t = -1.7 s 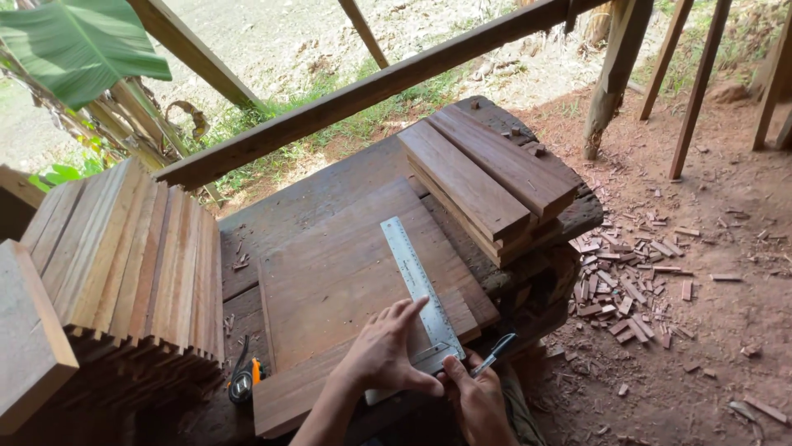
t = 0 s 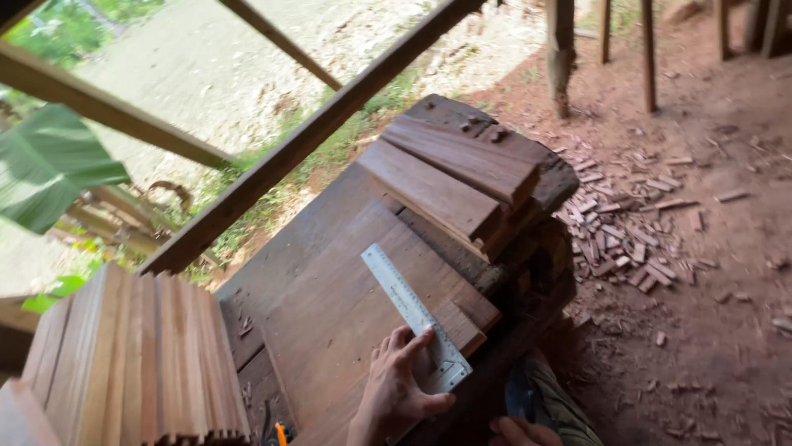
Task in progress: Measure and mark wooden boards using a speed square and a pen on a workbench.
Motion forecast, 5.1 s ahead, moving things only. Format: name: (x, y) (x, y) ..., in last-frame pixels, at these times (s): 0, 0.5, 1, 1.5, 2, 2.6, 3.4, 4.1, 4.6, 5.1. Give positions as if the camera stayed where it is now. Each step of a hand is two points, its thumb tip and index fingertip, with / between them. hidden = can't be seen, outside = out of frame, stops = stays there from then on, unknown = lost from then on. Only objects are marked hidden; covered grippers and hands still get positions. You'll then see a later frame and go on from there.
pen with black cap: hidden (568, 390) (466, 295) (472, 328) (446, 303) (493, 341) (490, 339) (490, 339) (542, 325) (464, 284)
left hand: (447, 403)/(431, 330) (445, 403)/(431, 330) (447, 401)/(432, 328) (445, 399)/(431, 327) (445, 400)/(431, 327) (449, 392)/(433, 320) (456, 382)/(437, 312) stops
right hand: (509, 423)/(500, 422) (573, 372)/(533, 370) (449, 299)/(442, 297) (465, 341)/(474, 347) (437, 308)/(432, 302) (478, 361)/(468, 359) (467, 357)/(455, 354) (468, 355)/(455, 357) (522, 330)/(502, 329) (448, 286)/(445, 284)

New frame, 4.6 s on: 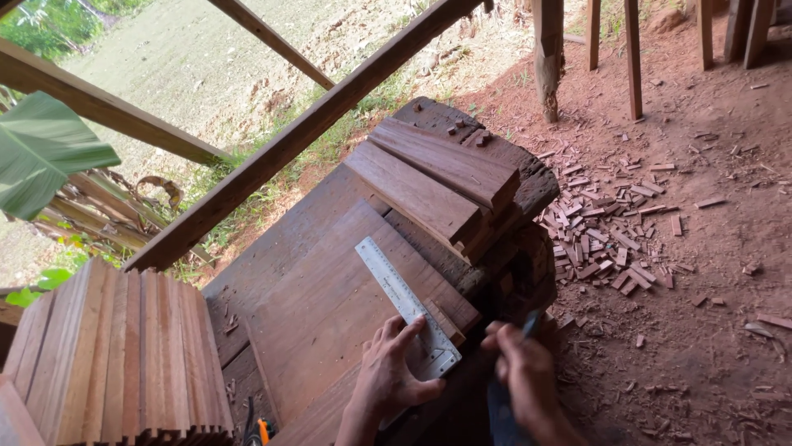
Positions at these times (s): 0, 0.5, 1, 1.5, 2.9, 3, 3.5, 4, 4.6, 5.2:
metal try square: (407, 304) (407, 303) (408, 299) (408, 301) (514, 249) (467, 272) (322, 381) (315, 388) (343, 343) (331, 363)
pen with black cap: (528, 328) (452, 287) (481, 318) (458, 304) hidden hidden (385, 426) (421, 364) (440, 337) (440, 319)
reddish-brown wooden board: (366, 388) (366, 388) (366, 388) (366, 388) (386, 360) (384, 362) (378, 357) stops
left hand: (439, 389)/(424, 316) (441, 389)/(425, 317) (442, 382)/(425, 313) (444, 383)/(425, 313) outside outside outside/(362, 444) outside/(362, 431) (422, 407)/(431, 405) (380, 414)/(367, 391)
right hand: (509, 333)/(489, 331) (435, 289)/(433, 287) (473, 334)/(485, 347) (442, 307)/(438, 307) (517, 274)/(509, 263) (480, 300)/(477, 304) (413, 412)/(372, 414) (438, 357)/(408, 359) (442, 340)/(424, 326) (448, 328)/(427, 317)

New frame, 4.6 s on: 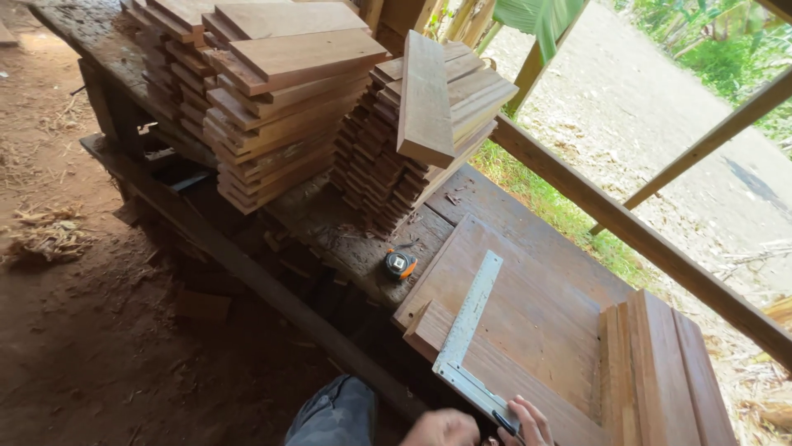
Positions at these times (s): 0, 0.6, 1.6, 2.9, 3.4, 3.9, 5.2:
pen with black cap: (504, 424) (518, 421) (526, 431) (530, 432) (566, 364) (474, 316) (467, 281)
left hand: (469, 431)/(472, 439) (487, 406)/(495, 384) (484, 392)/(490, 373) (486, 393)/(492, 373) (488, 392)/(489, 373) (482, 398)/(481, 386) (483, 395)/(483, 378)
right hand: (500, 426)/(510, 405) (509, 429)/(516, 406) (511, 436)/(520, 409) (510, 439)/(524, 408) (557, 335)/(529, 343) (451, 336)/(454, 329) (452, 306)/(458, 300)

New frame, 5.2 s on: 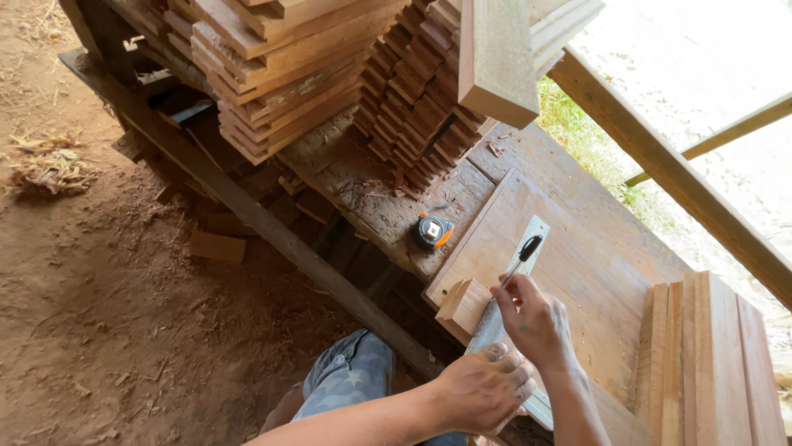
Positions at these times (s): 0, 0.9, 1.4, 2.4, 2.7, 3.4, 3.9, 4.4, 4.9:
metal try square: (501, 304) (502, 302) (508, 289) (509, 290) (508, 291) (507, 291) (508, 292) (509, 290) (507, 282)
pen with black cap: (519, 263) (524, 266) (504, 302) (570, 426) (564, 433) (573, 432) (574, 434) (583, 354) (507, 291)
left hand: (522, 405)/(523, 382) (522, 402)/(520, 384) (517, 397)/(517, 393) (525, 402)/(531, 374) (523, 405)/(529, 372) (524, 412)/(530, 378) (527, 412)/(531, 380) (524, 407)/(529, 376) (515, 390)/(510, 384)
right hand: (496, 290)/(504, 283) (504, 284)/(513, 284) (493, 298)/(499, 305) (549, 419)/(554, 405) (544, 427)/(551, 408) (540, 427)/(552, 417) (541, 431)/(552, 419) (540, 336)/(543, 313) (482, 317)/(482, 306)

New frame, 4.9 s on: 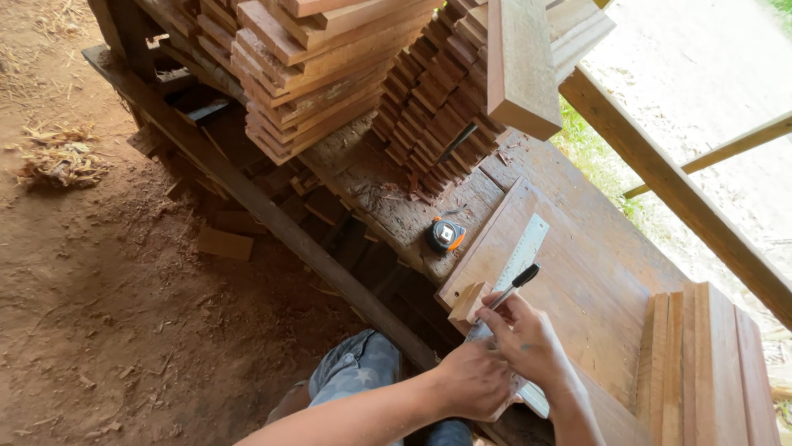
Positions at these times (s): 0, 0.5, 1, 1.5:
pen with black cap: (507, 291) (506, 281) (528, 254) (523, 278)
left hand: (513, 388)/(509, 382) (513, 388)/(514, 377) (518, 397)/(522, 374) (523, 399)/(526, 376)
right hand: (483, 315)/(483, 305) (485, 306)/(487, 296) (503, 276)/(508, 271) (504, 291)/(509, 290)

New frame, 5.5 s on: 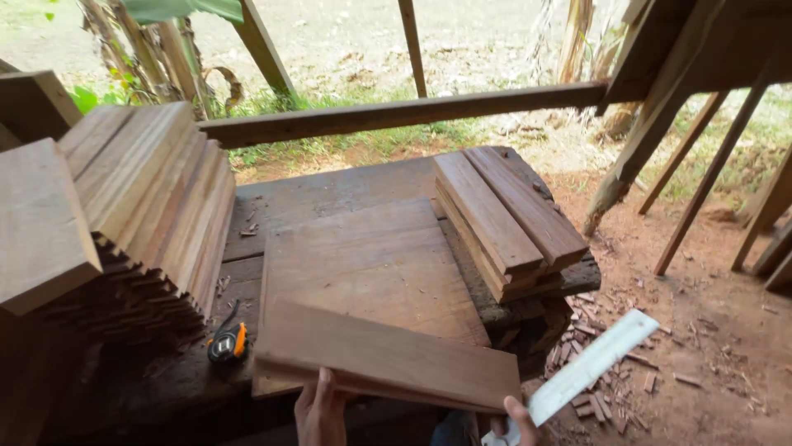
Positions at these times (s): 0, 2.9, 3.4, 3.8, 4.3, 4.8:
metal try square: (575, 378) hidden hidden hidden (434, 307) (434, 302)
pen with black cap: hidden hidden hidden hidden (488, 359) (466, 378)
reddish-brown wooden board: (389, 357) (364, 351) stops
left hand: (319, 373)/(334, 365) (378, 380)/(382, 316) (377, 379)/(383, 315) (416, 315)/(402, 298) (445, 371)/(434, 302) (431, 387)/(442, 321)

